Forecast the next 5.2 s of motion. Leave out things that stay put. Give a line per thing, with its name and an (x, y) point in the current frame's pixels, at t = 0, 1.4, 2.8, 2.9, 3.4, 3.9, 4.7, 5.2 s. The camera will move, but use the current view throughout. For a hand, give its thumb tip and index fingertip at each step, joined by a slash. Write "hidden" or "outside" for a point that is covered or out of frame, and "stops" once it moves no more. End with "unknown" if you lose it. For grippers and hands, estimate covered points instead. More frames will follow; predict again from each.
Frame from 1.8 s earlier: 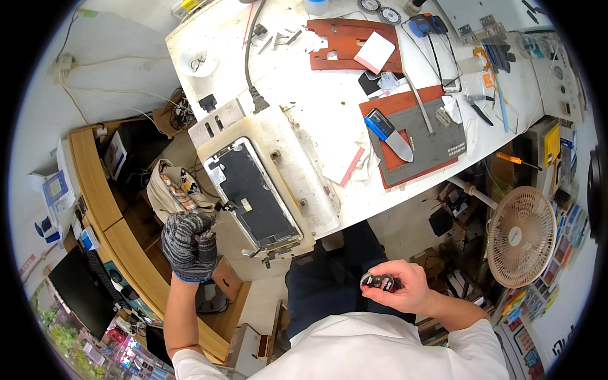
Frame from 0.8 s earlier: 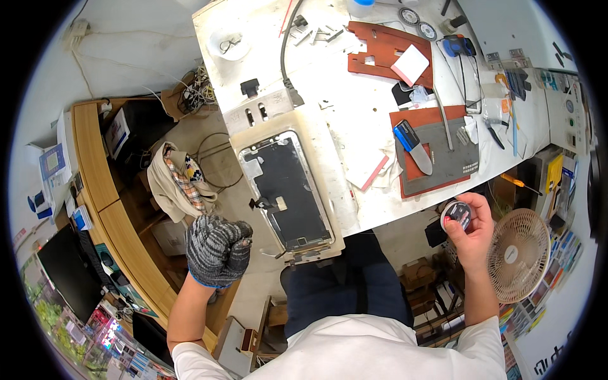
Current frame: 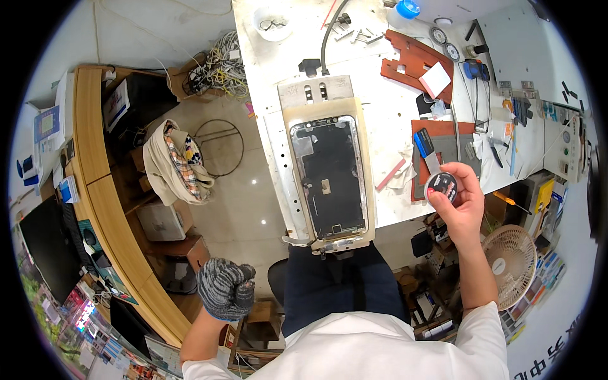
small round black and red spool of cutting wire: (442, 188) (407, 209) (448, 271) (455, 264) (467, 223) (459, 195) (401, 201) (413, 216)
left hand: (248, 277)/(248, 273) (212, 275)/(206, 270) (281, 222)/(283, 213) (284, 227)/(287, 219) (273, 249)/(274, 241) (257, 278)/(255, 271) (250, 319)/(253, 315) (216, 296)/(216, 290)
right hand: (431, 194)/(443, 168) (394, 218)/(403, 188) (439, 276)/(452, 258) (447, 268)/(458, 250) (460, 227)/(470, 208) (450, 199)/(461, 176) (389, 210)/(398, 179) (401, 226)/(411, 198)

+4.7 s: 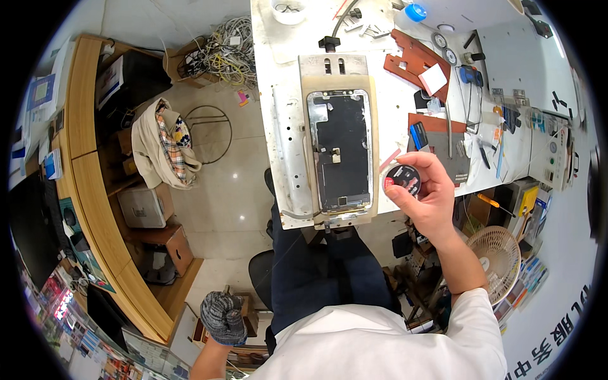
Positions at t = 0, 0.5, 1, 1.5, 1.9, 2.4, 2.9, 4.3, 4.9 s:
small round black and red spool of cutting wire: (402, 181) (411, 197) (430, 215) (449, 217) (455, 206) (430, 223) (418, 209) (423, 199) (428, 194)
left hand: (236, 306)/(239, 303) (203, 279)/(202, 273) (208, 249)/(209, 245) (242, 244)/(237, 239) (256, 248)/(253, 242) (248, 253)/(244, 247) (244, 260)/(237, 258) (238, 265)/(233, 259) (247, 264)/(245, 263)
right hand: (389, 189)/(399, 160) (400, 207)/(410, 181) (420, 222)/(430, 198) (441, 223)/(452, 203) (449, 208)/(460, 188) (430, 229)/(426, 211) (407, 223)/(405, 202) (414, 213)/(416, 183) (419, 208)/(421, 177)

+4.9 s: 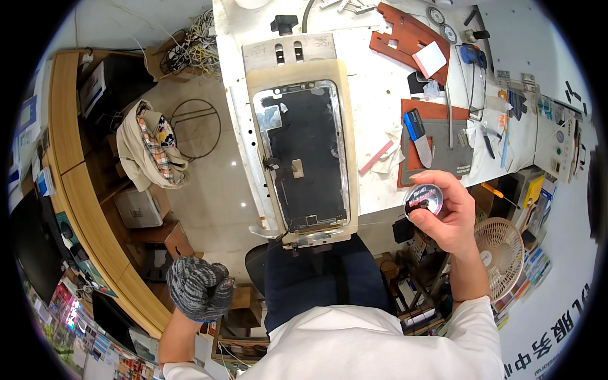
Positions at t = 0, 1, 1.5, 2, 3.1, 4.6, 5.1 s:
small round black and red spool of cutting wire: (424, 200) (441, 196) (464, 103) (388, 144) (370, 156) (325, 102) (340, 95)
left hand: (227, 276)/(223, 275) (201, 267)/(193, 252) (130, 176)/(117, 159) (102, 191)/(100, 182) (110, 188)/(109, 179) (111, 192)/(109, 184) (112, 196)/(111, 188)
right hand: (412, 216)/(416, 179) (428, 212)/(436, 169) (458, 109)/(456, 79) (370, 134)/(346, 98) (357, 144)/(346, 99) (320, 108)/(328, 98) (331, 98)/(325, 97)

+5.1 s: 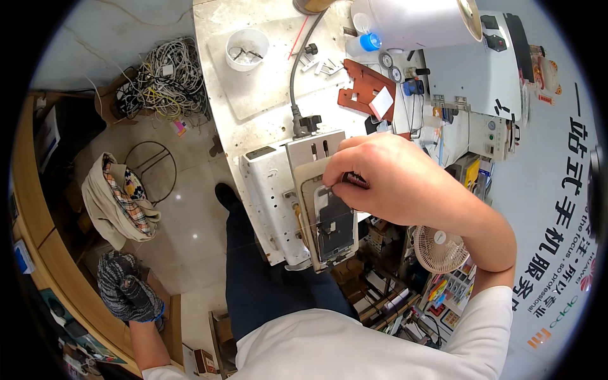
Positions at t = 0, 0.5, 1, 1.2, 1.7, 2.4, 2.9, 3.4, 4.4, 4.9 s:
small round black and red spool of cutting wire: (355, 180) (427, 165) (440, 224) (424, 218) (400, 225) (402, 245) (376, 260) hidden hidden hidden
black phone display panel: (332, 218) (367, 199) (413, 195) (398, 190) (383, 146) stops
left hand: (125, 273)/(118, 265) (125, 277)/(118, 268) (303, 327)/(301, 310) (351, 329)/(353, 314) (344, 312)/(340, 307) (301, 311)/(313, 301) (244, 344)/(253, 342) (200, 351)/(202, 349) (286, 299)/(297, 288) (308, 283)/(321, 265)
right hand: (352, 183)/(344, 179) (407, 170)/(405, 165) (439, 213)/(440, 210) (425, 206)/(425, 204) (397, 219)/(396, 213) (399, 260)/(400, 239) (368, 270)/(376, 251) (337, 327)/(331, 325) (389, 293)/(387, 289) (395, 289)/(395, 280)

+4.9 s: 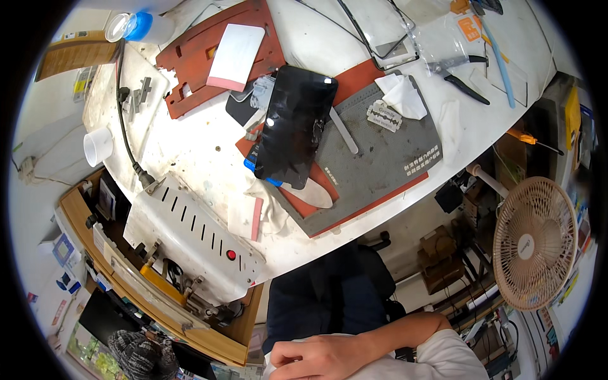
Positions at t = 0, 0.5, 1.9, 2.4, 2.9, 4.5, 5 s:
small round black and red spool of cutting wire: hidden hidden (255, 352) (263, 368) outside outside outside
left hand: (179, 332)/(162, 326) (184, 330)/(169, 324) (234, 345)/(225, 338) outside/(220, 371) outside outside outside
right hand: outside/(275, 379) outside (256, 352)/(244, 346) (262, 368)/(252, 362) outside outside outside

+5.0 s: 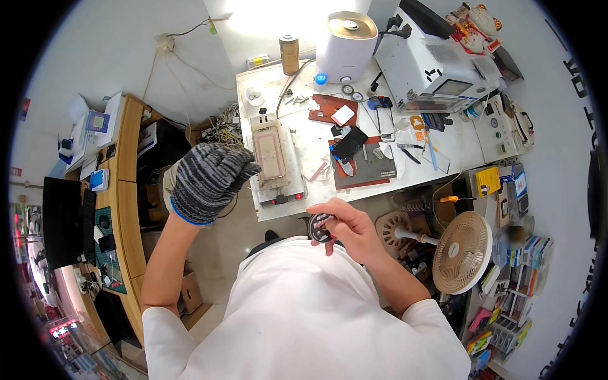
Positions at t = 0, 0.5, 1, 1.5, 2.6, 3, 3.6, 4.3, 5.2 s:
small round black and red spool of cutting wire: (322, 227) (321, 235) (324, 224) (326, 249) (337, 231) (344, 222) (342, 219) (342, 214) (350, 213)
left hand: (247, 167)/(244, 158) (278, 185)/(277, 164) (302, 201)/(311, 178) (265, 150)/(265, 153) (309, 177)/(326, 162) (324, 193)/(344, 173) (316, 179)/(319, 182) (318, 188)/(330, 175) (317, 201)/(318, 189)
right hand: (327, 229)/(312, 210) (318, 237)/(311, 212) (319, 233)/(314, 207) (326, 246)/(313, 238) (334, 230)/(332, 213) (336, 225)/(335, 206) (342, 222)/(348, 192) (346, 220)/(346, 198) (350, 214)/(351, 195)

